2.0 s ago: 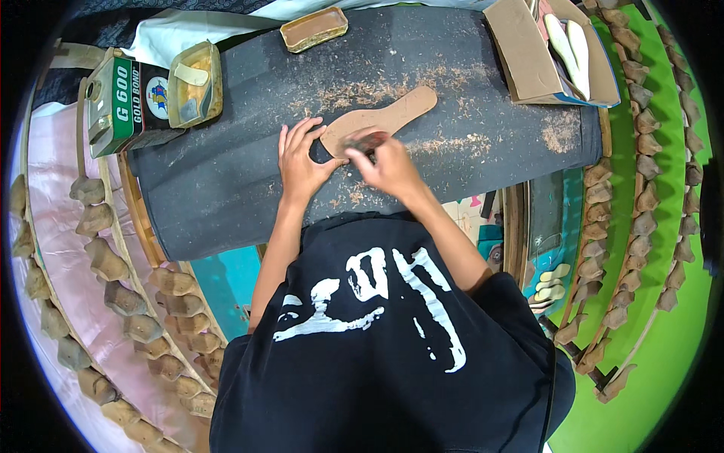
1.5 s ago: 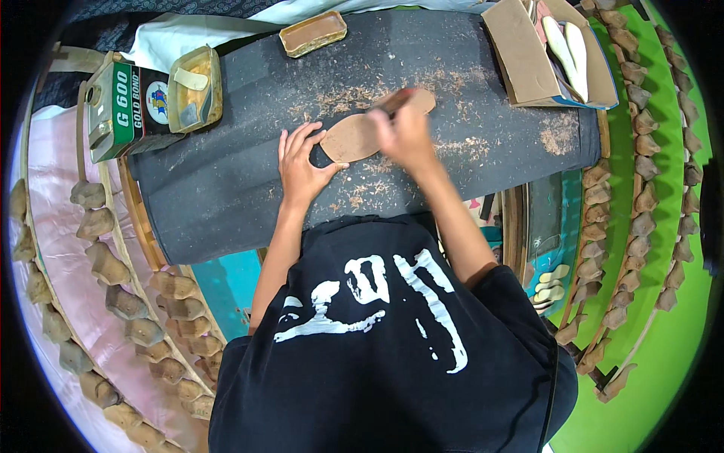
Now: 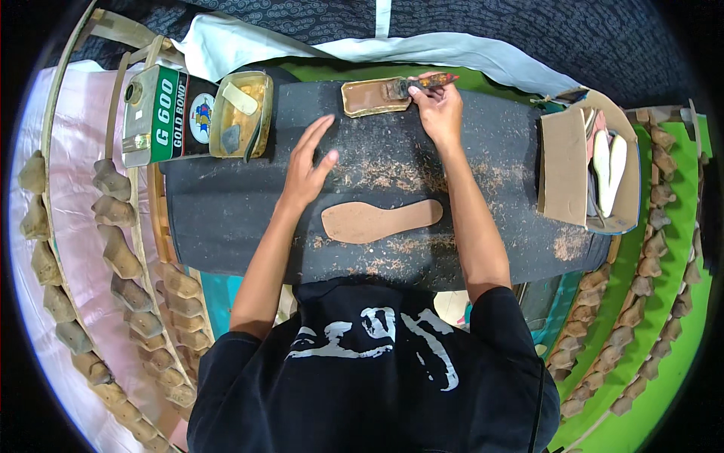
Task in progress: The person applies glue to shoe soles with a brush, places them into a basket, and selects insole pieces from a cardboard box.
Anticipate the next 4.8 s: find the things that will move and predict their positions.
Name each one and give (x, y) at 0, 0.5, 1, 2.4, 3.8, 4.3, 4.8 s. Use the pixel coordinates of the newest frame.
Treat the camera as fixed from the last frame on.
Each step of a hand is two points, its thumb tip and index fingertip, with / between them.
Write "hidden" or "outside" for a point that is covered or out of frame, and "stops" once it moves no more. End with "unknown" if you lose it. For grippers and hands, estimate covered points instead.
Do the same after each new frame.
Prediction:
shoe sole, tan on one side and white on the other: (380, 221) (380, 221) (379, 220) (388, 324) (314, 360) (314, 356) (309, 360)
glue brush with red handle: (421, 83) (407, 89) stops
left hand: (340, 155)/(333, 121) (337, 135)/(340, 116) (321, 215)/(320, 202) (352, 338)/(344, 332) (293, 360)/(288, 355) (296, 354)/(289, 349) (345, 379)/(341, 377)
right hand: (412, 88)/(420, 78) (400, 99)/(432, 82) (444, 210)/(450, 196) (444, 287)/(443, 269) (354, 360)/(354, 354) (351, 361)/(351, 355) (363, 373)/(360, 368)

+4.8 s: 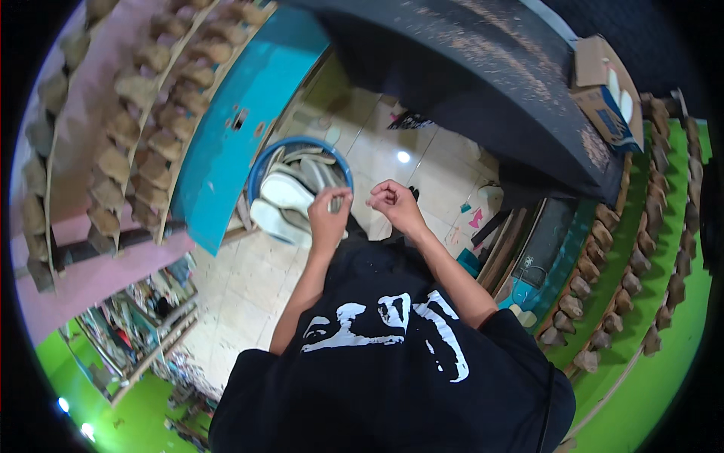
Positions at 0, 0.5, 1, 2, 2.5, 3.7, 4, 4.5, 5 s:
second shoe sole, tan on one side and white on the other: (626, 106) (626, 106) (626, 106) (626, 106) (619, 109) (482, 30) (463, 21) stops
left hand: (347, 198)/(344, 191) (468, 145)/(467, 140) (537, 118)/(537, 113) (630, 96)/(623, 98) (613, 96)/(614, 90) (427, 9)/(431, 8) (427, 16)/(425, 2) (434, 29)/(433, 4) (432, 28)/(435, 6)
right hand: (372, 203)/(371, 194) (485, 157)/(485, 156) (540, 133)/(538, 132) (622, 120)/(625, 119) (607, 126)/(609, 118) (512, 65)/(510, 53) (496, 57)/(492, 45) (512, 0)/(518, 3) outside

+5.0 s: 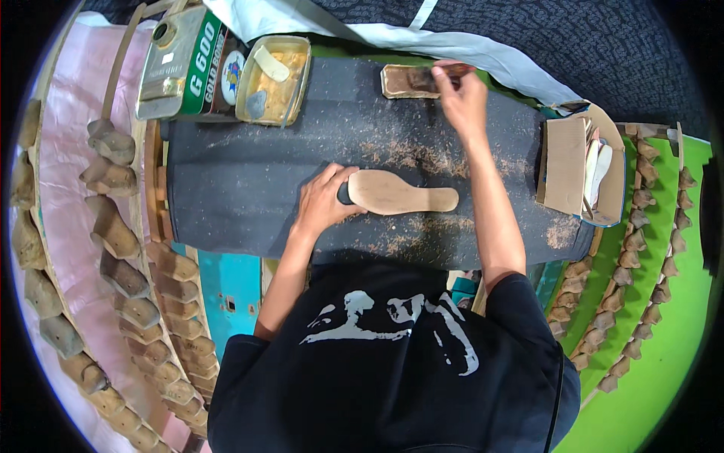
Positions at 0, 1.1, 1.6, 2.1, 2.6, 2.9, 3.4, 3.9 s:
glue brush with red handle: (441, 75) (358, 172) (349, 219) (366, 171) (370, 223) (384, 170) (388, 203) (392, 189)
second shoe sole, tan on one side and white on the other: (400, 196) (395, 197) (431, 195) (390, 192) (401, 184) (393, 191) (391, 201) (403, 190)
left hand: (362, 211)/(355, 169) (362, 203)/(349, 156) (355, 193)/(350, 153) (362, 203)/(353, 165) (361, 202)/(354, 163) (362, 204)/(355, 163) (362, 206)/(359, 167) (376, 208)/(362, 166)
right hand: (436, 71)/(437, 69) (354, 170)/(359, 159) (361, 206)/(355, 202) (367, 164)/(370, 157) (379, 214)/(377, 210) (383, 163)/(384, 157) (398, 198)/(392, 189) (385, 185)/(392, 170)

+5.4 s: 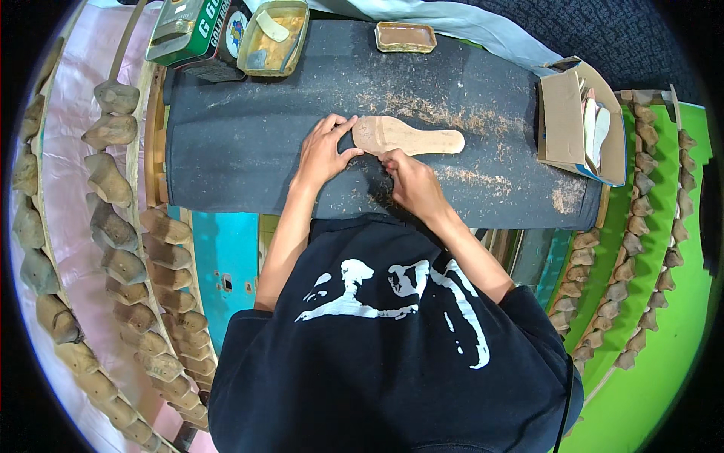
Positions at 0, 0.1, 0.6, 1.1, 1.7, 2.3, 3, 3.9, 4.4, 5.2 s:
glue brush with red handle: (385, 157) (384, 156) (408, 154) (426, 149) (465, 144) (434, 27) (466, 60) (463, 160) (464, 158) (442, 130)
second shoe sole, tan on one side and white on the other: (406, 138) (406, 138) (407, 138) (405, 138) (404, 137) (387, 144) (389, 144) (387, 147) (384, 144) (391, 147)
left hand: (360, 152)/(355, 118) (360, 152)/(356, 118) (364, 156)/(358, 117) (368, 159)/(358, 115) (367, 160)/(356, 118) (353, 168)/(341, 126) (355, 169)/(345, 127) (352, 169)/(338, 128) (348, 165)/(337, 124) (361, 175)/(346, 134)
right hand: (396, 174)/(386, 159) (393, 170)/(383, 155) (399, 164)/(398, 152) (425, 158)/(420, 147) (460, 151)/(462, 139) (421, 31)/(429, 23) (453, 64)/(461, 51) (449, 154)/(459, 153) (445, 145)/(458, 152) (425, 126)/(438, 128)

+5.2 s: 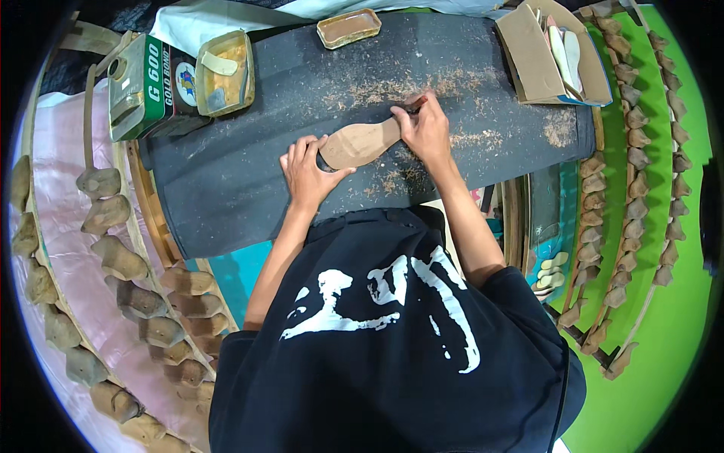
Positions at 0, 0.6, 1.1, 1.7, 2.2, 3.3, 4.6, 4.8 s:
glue brush with red handle: (414, 105) (384, 113) (337, 125) (449, 98) (437, 121) (404, 139) (358, 142) (413, 106)
second shoe sole, tan on one side and white on the other: (371, 137) (364, 141) (387, 129) (371, 138) (371, 138) (372, 137) (378, 129) (371, 136)
right hand: (397, 107)/(410, 104) (364, 119)/(381, 113) (324, 134)/(337, 121) (421, 96)/(433, 96) (421, 119)/(430, 115) (399, 140)/(398, 133) (352, 149)/(354, 140) (395, 116)/(399, 108)

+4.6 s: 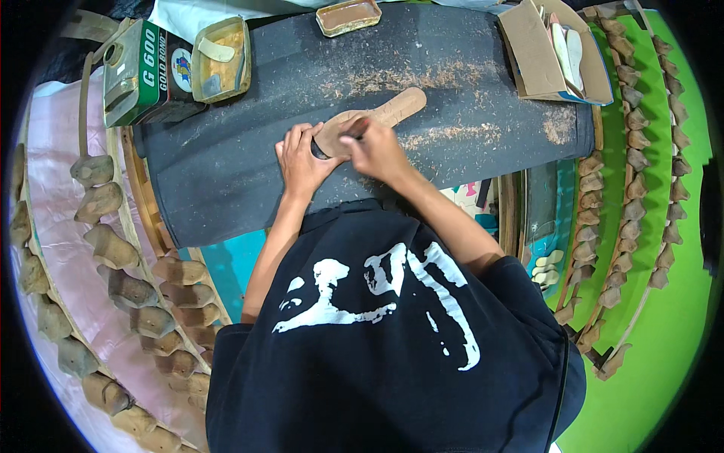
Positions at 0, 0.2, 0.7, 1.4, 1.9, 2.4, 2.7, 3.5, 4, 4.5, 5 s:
glue brush with red handle: (355, 130) (412, 96) (388, 95) (426, 93) (446, 85) (406, 94) (419, 92) (334, 145) (361, 123) (334, 124) (434, 80)
second shoe sole, tan on one side and white on the other: (376, 118) (368, 125) (362, 126) (370, 123) (370, 123) (367, 125) (368, 123) (370, 119) (356, 130) (381, 117) (369, 121)
right hand: (349, 137)/(350, 128) (393, 105)/(398, 97) (368, 107)/(374, 100) (414, 98)/(417, 92) (433, 85)/(435, 81) (395, 104)/(398, 99) (416, 98)/(417, 91) (339, 148)/(337, 138) (363, 122)/(361, 115) (332, 134)/(332, 128) (420, 85)/(420, 80)

